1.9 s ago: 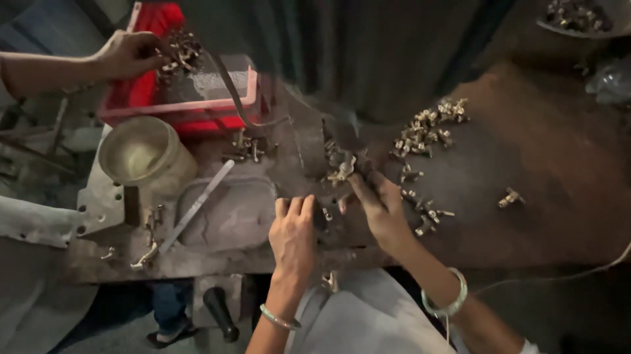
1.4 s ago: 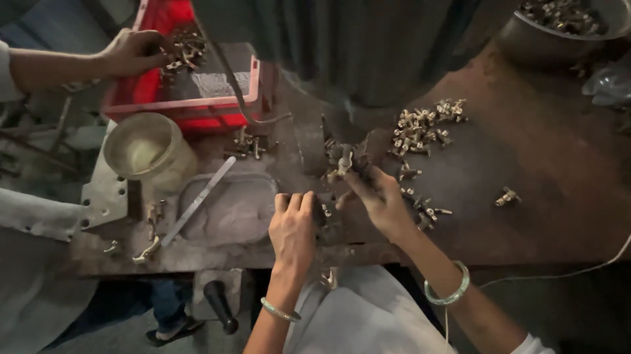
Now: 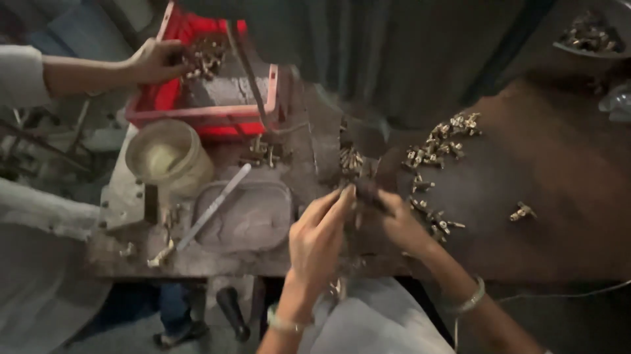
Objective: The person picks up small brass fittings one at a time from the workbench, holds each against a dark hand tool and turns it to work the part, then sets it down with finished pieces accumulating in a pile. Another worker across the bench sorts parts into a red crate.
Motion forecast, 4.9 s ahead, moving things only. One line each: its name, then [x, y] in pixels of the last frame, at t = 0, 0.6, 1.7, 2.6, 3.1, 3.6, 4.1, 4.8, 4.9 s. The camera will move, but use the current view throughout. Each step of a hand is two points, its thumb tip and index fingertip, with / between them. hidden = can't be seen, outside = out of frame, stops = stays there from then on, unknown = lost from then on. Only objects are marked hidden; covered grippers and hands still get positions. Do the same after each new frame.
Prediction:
dark hand tool: [369, 194] [349, 220] [378, 186] [379, 183] [381, 170] [373, 186] [381, 183] [378, 187] [375, 186]
brass valve fitting: [348, 189] hidden [357, 182] [361, 173] [361, 173] [354, 177] [365, 168] [362, 179] [359, 176]
brass valve fitting: [161, 255] [161, 255] [141, 260] [166, 260] [349, 235] [321, 226] stops
left hand: [341, 212]/[349, 188] [284, 200]/[275, 179] [151, 246]/[136, 227] [167, 267]/[161, 260] [351, 251]/[357, 227] [367, 213]/[374, 203] [285, 222]/[283, 210] [279, 241]/[278, 230] [298, 251]/[296, 243]
right hand: [364, 213]/[357, 206] [363, 242]/[346, 235] [360, 191]/[356, 189] [363, 185]/[356, 180] [370, 185]/[363, 187] [358, 189]/[355, 189] [366, 188]/[369, 186] [364, 192]/[356, 187] [362, 187]/[354, 185]

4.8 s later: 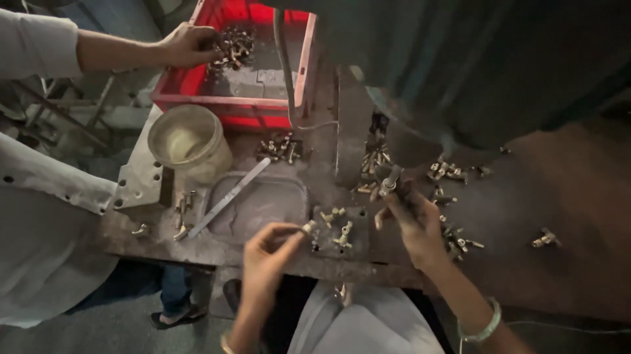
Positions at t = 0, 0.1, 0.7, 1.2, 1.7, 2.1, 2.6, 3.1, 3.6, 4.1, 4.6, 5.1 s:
dark hand tool: [404, 194] [401, 192] [406, 189] [407, 190] [405, 188] [397, 220] [376, 222] [409, 190] [407, 185] [401, 188] [410, 179] [402, 194]
brass valve fitting: [388, 184] [385, 180] [389, 179] [390, 182] [382, 176] [379, 211] hidden hidden hidden hidden hidden hidden
brass valve fitting: [331, 215] [331, 215] [331, 215] [345, 214] [369, 190] [345, 211] [366, 197] [390, 182] [387, 178] [384, 176] [389, 178] [384, 182]
brass valve fitting: hidden hidden hidden hidden hidden hidden hidden hidden [141, 226] [193, 229] [373, 235] [356, 228]
left hand: [300, 239]/[299, 228] [318, 251]/[315, 242] [346, 251]/[342, 243] [352, 224]/[346, 209] [364, 195]/[340, 165] [349, 228]/[349, 209] [330, 219]/[331, 200] [382, 199]/[374, 171] [137, 233]/[129, 222] [195, 240]/[192, 235] [368, 259]/[378, 232] [401, 233]/[404, 224]
right hand: [390, 197]/[381, 191] [388, 192]/[379, 190] [391, 192]/[385, 193] [394, 196]/[386, 192] [393, 198]/[387, 194] [389, 233]/[385, 222] [381, 237]/[375, 224] [396, 202]/[391, 195] [391, 187]/[384, 187] [384, 188]/[379, 187] [394, 188]/[385, 185] [383, 197]/[380, 194]

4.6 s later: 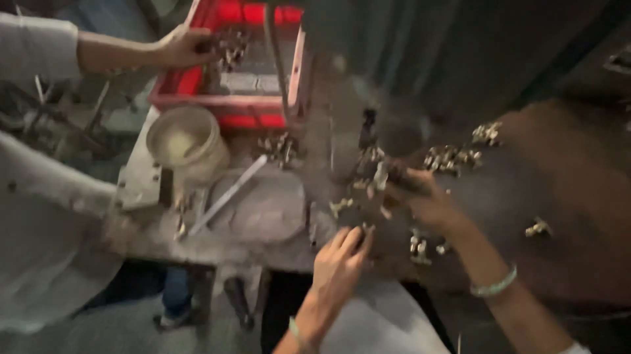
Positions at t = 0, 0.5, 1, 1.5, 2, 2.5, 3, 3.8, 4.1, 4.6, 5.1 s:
dark hand tool: [400, 177] [393, 191] stops
brass valve fitting: [341, 206] [341, 206] [341, 206] [341, 206] [341, 206] [341, 206] [348, 213] [358, 223] [366, 214] hidden [349, 221]
brass valve fitting: [365, 230] [353, 223] stops
left hand: [360, 256]/[371, 229] [393, 231]/[395, 222] [279, 221]/[282, 211] [298, 236]/[298, 228] [338, 251]/[331, 244] [351, 242]/[349, 212] [335, 227]/[344, 198] [344, 242]/[335, 226] [345, 240]/[335, 220] [351, 196]/[343, 175] [331, 239]/[320, 219]
right hand: [385, 186]/[377, 183] [374, 195]/[372, 191] [379, 189]/[371, 184] stops

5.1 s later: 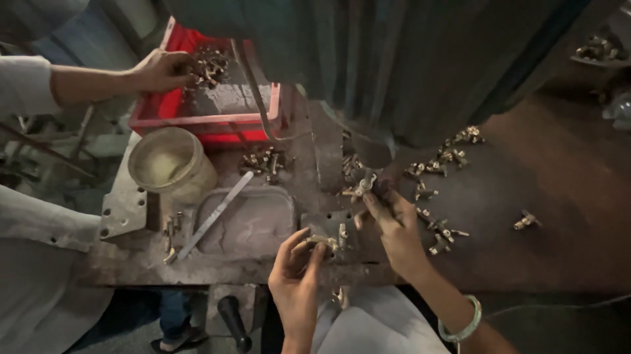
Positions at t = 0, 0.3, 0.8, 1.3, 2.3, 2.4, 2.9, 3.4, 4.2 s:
dark hand tool: [382, 195] [384, 197] [379, 217] [355, 231] [376, 197] [378, 197] [376, 193] [381, 185] [378, 181]
brass valve fitting: [363, 187] [365, 191] [360, 214] hidden hidden hidden hidden hidden hidden
brass valve fitting: [323, 242] [334, 250] hidden hidden [360, 184] stops
brass valve fitting: [171, 256] [171, 256] [171, 256] [171, 256] [171, 256] [171, 256] [155, 256] [303, 246] [329, 237]
left hand: [320, 248]/[307, 229] [330, 256]/[319, 238] [336, 237]/[343, 211] [296, 204]/[293, 187] [195, 234]/[184, 218] [143, 253]/[126, 241] [163, 260]/[154, 250] [296, 259]/[305, 245] [376, 245]/[380, 237]
right hand: [369, 197]/[359, 195] [372, 202]/[363, 195] [369, 224]/[363, 205] [376, 257]/[365, 234] [362, 196]/[357, 199] [363, 199]/[357, 201] [363, 200]/[361, 202] [371, 197]/[361, 193] [369, 197]/[359, 194]

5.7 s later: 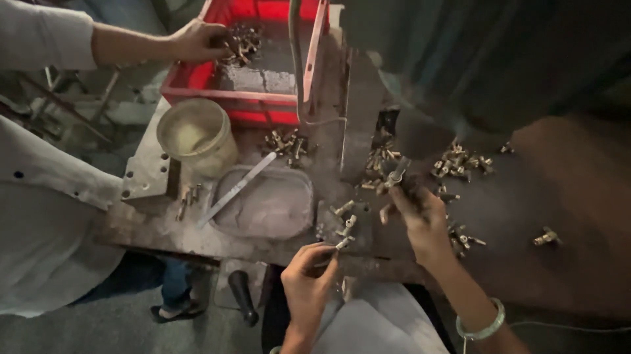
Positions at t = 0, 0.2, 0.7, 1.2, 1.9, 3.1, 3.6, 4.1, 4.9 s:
brass valve fitting: [343, 208] [343, 208] [343, 208] [348, 201] [357, 187] [353, 237] [355, 242] [354, 243] [354, 221]
left hand: [335, 258]/[332, 249] [340, 257]/[337, 249] [334, 239]/[330, 227] [342, 221]/[350, 202] [364, 199]/[356, 172] [346, 244]/[339, 224] [350, 249]/[344, 228] [349, 249]/[344, 230] [351, 228]/[344, 208]

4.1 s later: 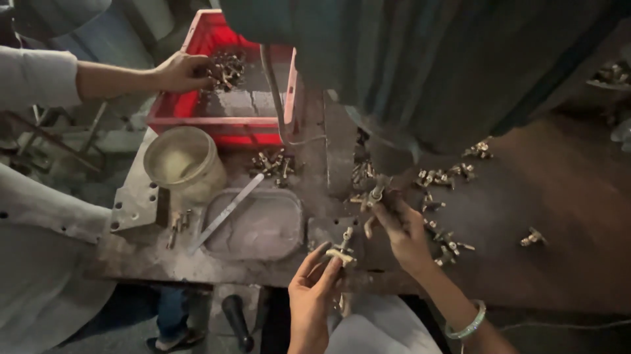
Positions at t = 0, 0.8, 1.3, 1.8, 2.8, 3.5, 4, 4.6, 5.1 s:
dark hand tool: [391, 204] [392, 200] [393, 204] [387, 197] [373, 243] [408, 234] [405, 218] [394, 259] [376, 239]
brass valve fitting: [373, 196] [374, 193] [375, 196] [370, 186] hidden [384, 235] [374, 219] hidden hidden
brass valve fitting: [341, 256] [339, 234] [350, 196] [356, 201] hidden hidden hidden hidden hidden
small brass pin: hidden hidden hidden hidden [349, 247] [363, 262] [380, 286] [362, 260] hidden
left hand: [336, 262]/[330, 244] [335, 242]/[327, 222] [343, 211]/[334, 180] [349, 219]/[322, 209] [338, 268]/[338, 248] [361, 276]/[345, 254] [374, 299]/[364, 288] [371, 291]/[368, 263] [270, 178]/[268, 160]
right hand: [378, 208]/[372, 201] [377, 205]/[369, 202] [381, 207]/[373, 208] [377, 210]/[373, 201] [358, 252]/[364, 243] [399, 238]/[396, 235] [385, 226]/[390, 210] [387, 262]/[377, 257] [368, 248]/[370, 235]

